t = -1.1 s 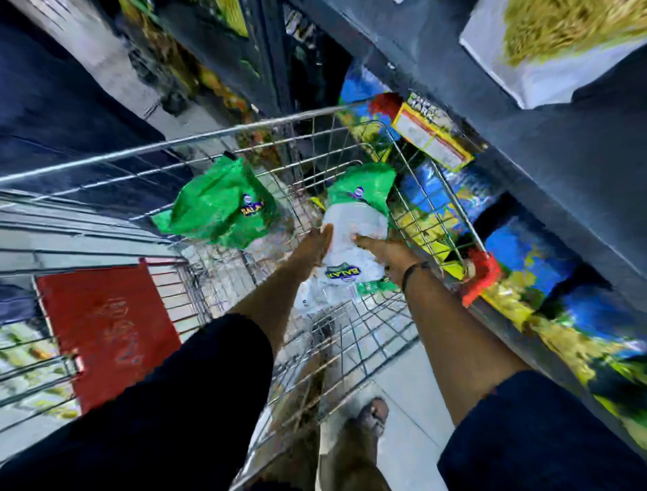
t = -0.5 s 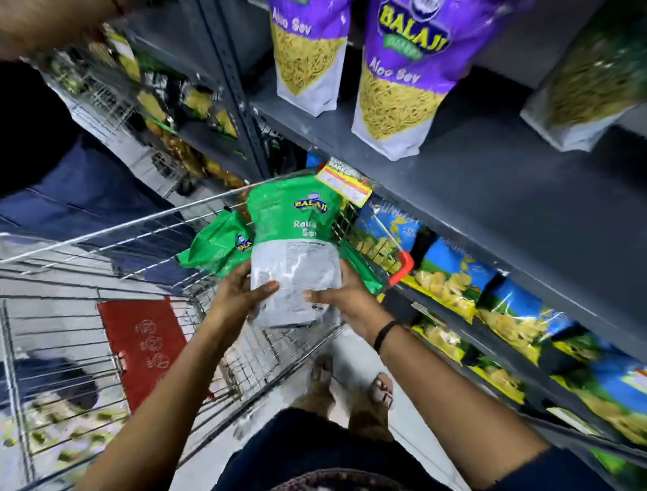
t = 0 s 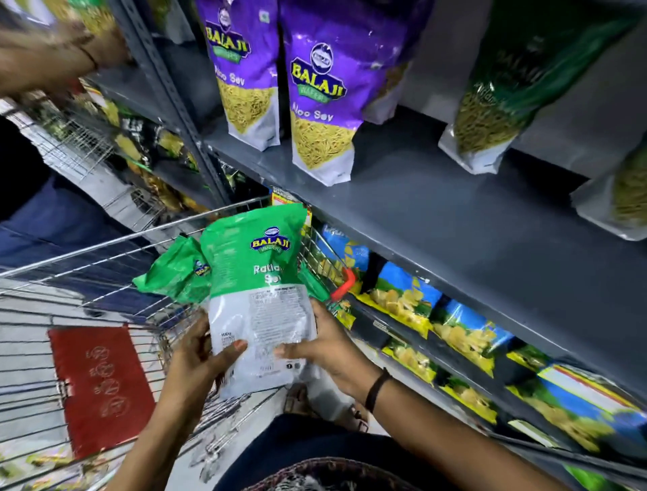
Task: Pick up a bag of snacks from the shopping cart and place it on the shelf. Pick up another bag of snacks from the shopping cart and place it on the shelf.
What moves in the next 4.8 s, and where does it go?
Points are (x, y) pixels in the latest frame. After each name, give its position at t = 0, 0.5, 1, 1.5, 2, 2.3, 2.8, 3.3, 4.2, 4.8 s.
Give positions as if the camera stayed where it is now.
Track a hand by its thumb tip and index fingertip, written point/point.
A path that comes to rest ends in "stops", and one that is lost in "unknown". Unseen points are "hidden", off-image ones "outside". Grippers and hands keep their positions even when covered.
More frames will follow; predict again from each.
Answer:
green Balaji snack bag: (259, 299) (455, 133) (474, 149) (473, 180) (498, 151) (481, 164) stops
green Balaji snack bag: (179, 273) (179, 273) (179, 273) (179, 273) (179, 273) (179, 273) (179, 273) (202, 272) outside outside
left hand: (245, 349)/(239, 315) (410, 206)/(393, 171) (446, 176)/(427, 164) (436, 162)/(437, 175) (466, 208)/(448, 195) (365, 229)/(370, 223) (174, 296)/(166, 294) (180, 282)/(172, 280) outside (613, 195)/(615, 219)
right hand: (273, 355)/(285, 305) (438, 216)/(471, 179) (457, 231)/(500, 214) (505, 205)/(488, 199) (512, 165)/(497, 161) (530, 234)/(505, 233) (228, 257)/(233, 255) (215, 261)/(225, 259) outside outside

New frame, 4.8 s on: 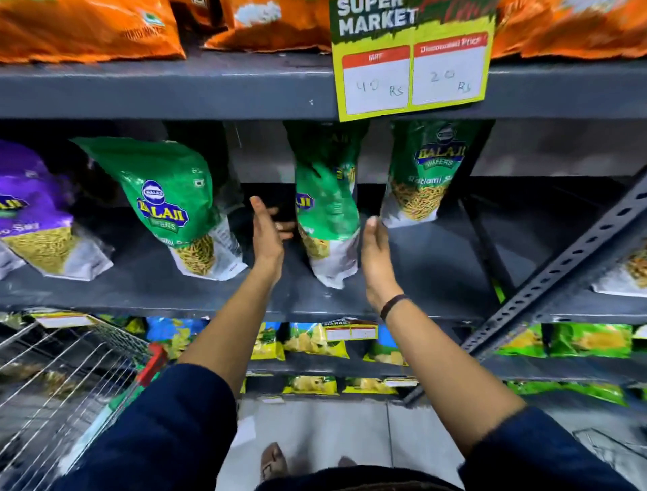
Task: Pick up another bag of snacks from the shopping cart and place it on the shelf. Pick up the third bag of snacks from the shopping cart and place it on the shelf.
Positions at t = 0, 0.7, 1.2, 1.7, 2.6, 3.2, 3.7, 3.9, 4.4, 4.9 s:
green Balaji snack bag: (109, 420) (109, 420) (109, 420) (126, 409) outside (420, 222) (440, 208) (441, 213) (452, 203) (449, 203)
left hand: (253, 200)/(284, 211) (233, 255)/(249, 257) (22, 392)/(50, 393) (98, 413)/(103, 420) outside (381, 273)/(362, 251) (398, 230)/(407, 239) (378, 221)/(397, 234) (424, 232)/(411, 231) (321, 266)/(321, 266)
right hand: (367, 219)/(371, 219) (345, 256)/(344, 254) (105, 353)/(98, 353) (124, 402)/(126, 423) outside/(20, 372) (431, 243)/(449, 235) (461, 235)/(475, 231) (469, 243)/(476, 237) (485, 221)/(464, 220) (439, 268)/(428, 276)

